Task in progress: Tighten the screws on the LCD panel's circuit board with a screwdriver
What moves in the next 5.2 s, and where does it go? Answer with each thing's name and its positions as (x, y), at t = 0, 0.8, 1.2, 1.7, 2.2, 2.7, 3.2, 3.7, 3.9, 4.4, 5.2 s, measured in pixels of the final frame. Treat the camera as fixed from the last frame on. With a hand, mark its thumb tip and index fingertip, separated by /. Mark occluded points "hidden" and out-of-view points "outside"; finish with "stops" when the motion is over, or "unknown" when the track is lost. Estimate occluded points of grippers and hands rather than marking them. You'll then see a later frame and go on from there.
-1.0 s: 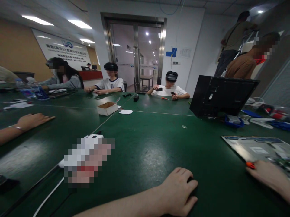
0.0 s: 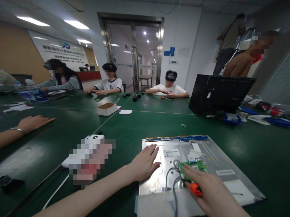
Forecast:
silver LCD panel: (193, 172) (162, 175) (157, 170) stops
orange-handled screwdriver: (195, 189) (211, 199) (196, 169) (188, 159) (185, 158) (183, 158) (153, 152) (162, 152) (174, 182) (176, 172) (175, 181)
green circuit board: (193, 171) (168, 178) (167, 178) (167, 178) (167, 178) (167, 178) (167, 178) (167, 178) (166, 178) (167, 170) (165, 177)
left hand: (161, 163)/(159, 149) (139, 161)/(139, 150) (139, 168)/(143, 167) (142, 174)/(144, 178) (145, 163)/(147, 166) (143, 160)/(145, 164) (142, 154)/(145, 155) (144, 155)/(146, 154) (144, 155)/(147, 152) stops
right hand: (194, 193)/(180, 170) (205, 202)/(197, 182) (192, 171)/(186, 165) (184, 161)/(184, 164) (181, 160)/(179, 161) (182, 159)/(180, 163) (154, 155)/(153, 155) (159, 158)/(156, 155) (171, 189)/(161, 171) (175, 169)/(170, 168) (173, 184)/(173, 182)

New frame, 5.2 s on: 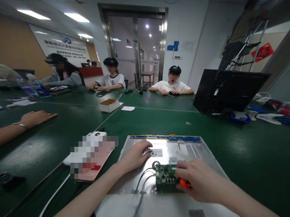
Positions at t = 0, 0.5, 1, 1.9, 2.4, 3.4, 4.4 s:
orange-handled screwdriver: (183, 183) (180, 189) (199, 152) (184, 144) (186, 144) stops
green circuit board: (172, 178) (172, 178) (181, 175) stops
left hand: (150, 153)/(152, 150) (150, 153)/(152, 153) (149, 153)/(150, 155) (157, 151)/(159, 153) (158, 151)/(159, 153) (156, 153)/(157, 155) (163, 160)/(164, 160)
right hand: (181, 185)/(180, 184) (181, 192)/(178, 191) (188, 146)/(182, 149) (184, 130)/(178, 143) (186, 129)/(179, 141) stops

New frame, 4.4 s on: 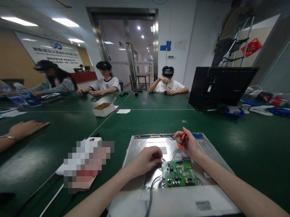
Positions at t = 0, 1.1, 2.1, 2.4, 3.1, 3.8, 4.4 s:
orange-handled screwdriver: (182, 142) (183, 142) (183, 142) (183, 141) (180, 130) (173, 133) (173, 134)
right hand: (182, 127)/(175, 139) (183, 126)/(177, 138) (183, 125)/(177, 138) (183, 126)/(177, 138) (179, 120)/(177, 128) (173, 126)/(174, 127) (172, 128)/(176, 130)

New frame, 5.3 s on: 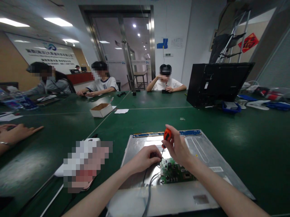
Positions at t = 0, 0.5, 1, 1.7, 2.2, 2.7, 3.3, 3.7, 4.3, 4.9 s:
right hand: (164, 139)/(165, 126) (164, 141)/(164, 126) (163, 145)/(162, 127) stops

